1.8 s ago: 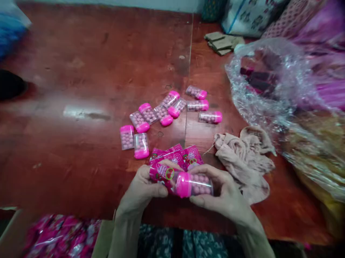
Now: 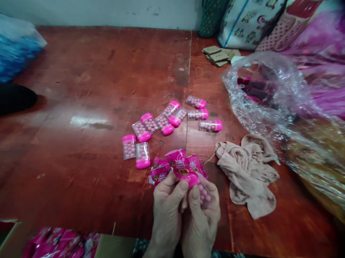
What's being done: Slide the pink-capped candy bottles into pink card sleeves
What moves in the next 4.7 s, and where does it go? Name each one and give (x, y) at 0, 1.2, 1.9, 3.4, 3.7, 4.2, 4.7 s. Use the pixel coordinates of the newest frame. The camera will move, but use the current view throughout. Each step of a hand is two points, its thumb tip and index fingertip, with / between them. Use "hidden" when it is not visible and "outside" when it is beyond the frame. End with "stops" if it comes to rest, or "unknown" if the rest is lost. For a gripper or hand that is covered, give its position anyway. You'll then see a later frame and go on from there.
pink-capped clear candy bottle: (197, 188) (182, 184) (184, 197) (175, 209) (169, 205) (160, 199) (167, 205)
pink printed sleeve: (183, 168) (178, 156) (204, 171) (194, 187) (186, 174) (147, 170) (150, 177)
left hand: (189, 179)/(188, 183) (170, 177)/(176, 172) (191, 208)/(192, 197) (175, 217)/(172, 182) (171, 209)/(172, 195) (152, 185)/(151, 181) (154, 193)/(156, 193)
right hand: (193, 188)/(196, 183) (179, 194)/(178, 189) (191, 184)/(189, 193) (172, 204)/(169, 208) (183, 201)/(184, 184) (160, 208)/(170, 183) (164, 216)/(158, 208)

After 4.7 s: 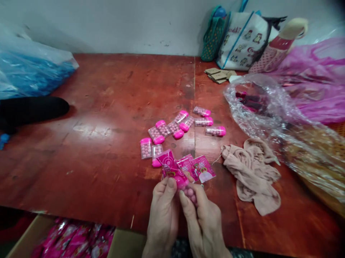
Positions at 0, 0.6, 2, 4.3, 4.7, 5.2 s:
pink-capped clear candy bottle: (186, 189) (181, 189) (193, 189) (181, 180) stops
pink printed sleeve: (170, 167) (161, 168) (171, 173) (170, 157) (168, 157) (165, 162)
left hand: (175, 179)/(176, 181) (159, 171)/(151, 162) (183, 180)/(181, 177) (171, 167)/(177, 172) (171, 170)/(178, 173) (170, 170)/(184, 166)
right hand: (184, 197)/(178, 192) (182, 196)/(176, 192) (182, 193)/(188, 188) (187, 189)/(180, 196) (185, 191)/(181, 188) (183, 188)/(178, 180)

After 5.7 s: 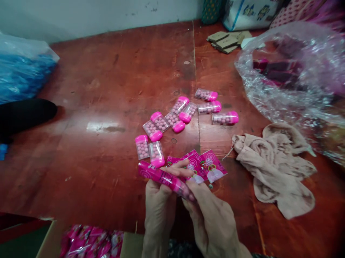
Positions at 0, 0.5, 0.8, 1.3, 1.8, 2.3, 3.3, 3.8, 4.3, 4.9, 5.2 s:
pink-capped clear candy bottle: (182, 188) (188, 192) (190, 194) (186, 185) (183, 214) (194, 230) (228, 189) (228, 200) (232, 201) (216, 204) (215, 203)
pink printed sleeve: (155, 175) (159, 177) (158, 180) (153, 169) (166, 160) (177, 170) (197, 184) (194, 210) (184, 197) (186, 196) (187, 193)
left hand: (168, 182)/(180, 176) (166, 186)/(181, 181) (169, 188)/(181, 182) (156, 170)/(166, 171) (168, 162)/(175, 163) (178, 172)/(187, 172) (185, 188)/(182, 172) (178, 206)/(179, 220) (169, 199)/(170, 208) (180, 188)/(188, 180) (181, 182)/(188, 182)
right hand: (189, 204)/(187, 184) (194, 202)/(187, 188) (190, 202)/(183, 198) (191, 194)/(184, 192) (185, 212)/(186, 226) (196, 224)/(194, 238) (207, 188)/(208, 185) (206, 203)/(208, 208) (227, 201)/(219, 206) (207, 208)/(202, 210) (207, 208)/(197, 205)

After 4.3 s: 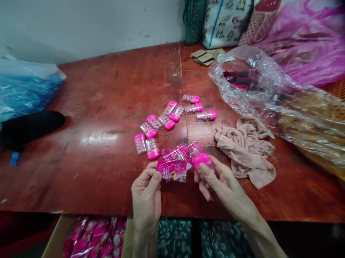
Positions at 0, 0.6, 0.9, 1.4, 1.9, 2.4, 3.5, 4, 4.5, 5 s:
pink-capped clear candy bottle: (204, 168) (195, 173) (195, 173) (198, 177) (196, 178) (198, 173) (188, 174) (187, 174) (183, 171) (182, 170)
pink printed sleeve: (172, 170) (174, 170) (175, 169) (179, 171) (176, 172) (180, 165) (166, 159) (166, 157) (163, 154) (166, 155)
left hand: (161, 172)/(162, 178) (168, 164)/(176, 160) (170, 161)/(176, 162) (177, 164)/(183, 163) (183, 176)/(185, 167) (179, 170)/(176, 156) (179, 161)/(186, 160) (182, 162)/(188, 161) (174, 159)/(184, 160) (173, 159)/(187, 160)
right hand: (200, 166)/(197, 174) (187, 174)/(186, 179) (188, 175)/(183, 177) (191, 180)/(184, 181) (185, 191)/(184, 184) (186, 184)/(194, 184) (186, 179)/(183, 183) (186, 181)/(182, 185) (182, 177)/(177, 174) (182, 175)/(177, 182)

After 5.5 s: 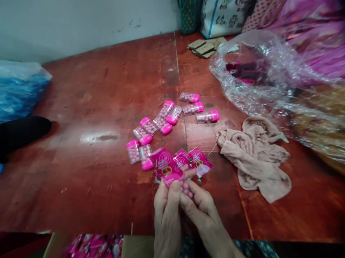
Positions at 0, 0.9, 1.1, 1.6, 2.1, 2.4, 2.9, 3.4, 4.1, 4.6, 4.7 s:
pink-capped clear candy bottle: (179, 186) (184, 185) (188, 187) (188, 181) (187, 180) (186, 201) (187, 204) (183, 202) (178, 189) (176, 188) (176, 186)
pink printed sleeve: (165, 167) (190, 164) (199, 162) (199, 161) (198, 159) (184, 169) (180, 174) (167, 181) (162, 168) stops
left hand: (179, 179)/(185, 171) (190, 188)/(195, 192) (196, 192)/(198, 186) (191, 190)/(195, 194) (185, 186)/(191, 185) (178, 183)/(185, 194) (183, 188)/(187, 199) (172, 185)/(171, 180) (173, 177)/(177, 178) (172, 180)/(179, 178) (173, 179)/(180, 174)
right hand: (182, 193)/(173, 190) (192, 173)/(190, 185) (194, 171)/(193, 180) (188, 178)/(184, 182) (188, 175)/(178, 178) (188, 187)/(179, 203) (186, 198)/(180, 198) (181, 213)/(179, 186) (179, 202)/(175, 182) (181, 193)/(173, 210) (180, 193)/(172, 201)

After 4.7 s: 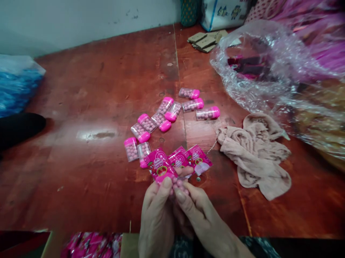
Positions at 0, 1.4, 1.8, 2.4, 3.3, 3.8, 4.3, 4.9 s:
pink-capped clear candy bottle: (175, 185) (180, 177) (180, 175) (181, 175) (185, 180) (181, 175) (177, 182) (180, 189)
pink printed sleeve: (161, 166) (170, 154) (174, 154) (176, 153) (183, 158) (186, 158) (187, 167) (185, 175)
left hand: (172, 178)/(179, 173) (171, 181)/(173, 171) (167, 178)/(171, 172) (171, 174)/(174, 181) (181, 183)/(186, 179) (186, 183)/(182, 178) (184, 185)/(171, 165) (179, 190)/(174, 179)
right hand: (179, 192)/(171, 199) (185, 179)/(179, 195) (184, 178)/(180, 195) (184, 179)/(179, 195) (192, 171)/(188, 173) (185, 172)/(183, 180) (179, 177)/(178, 181) (175, 185)/(173, 184)

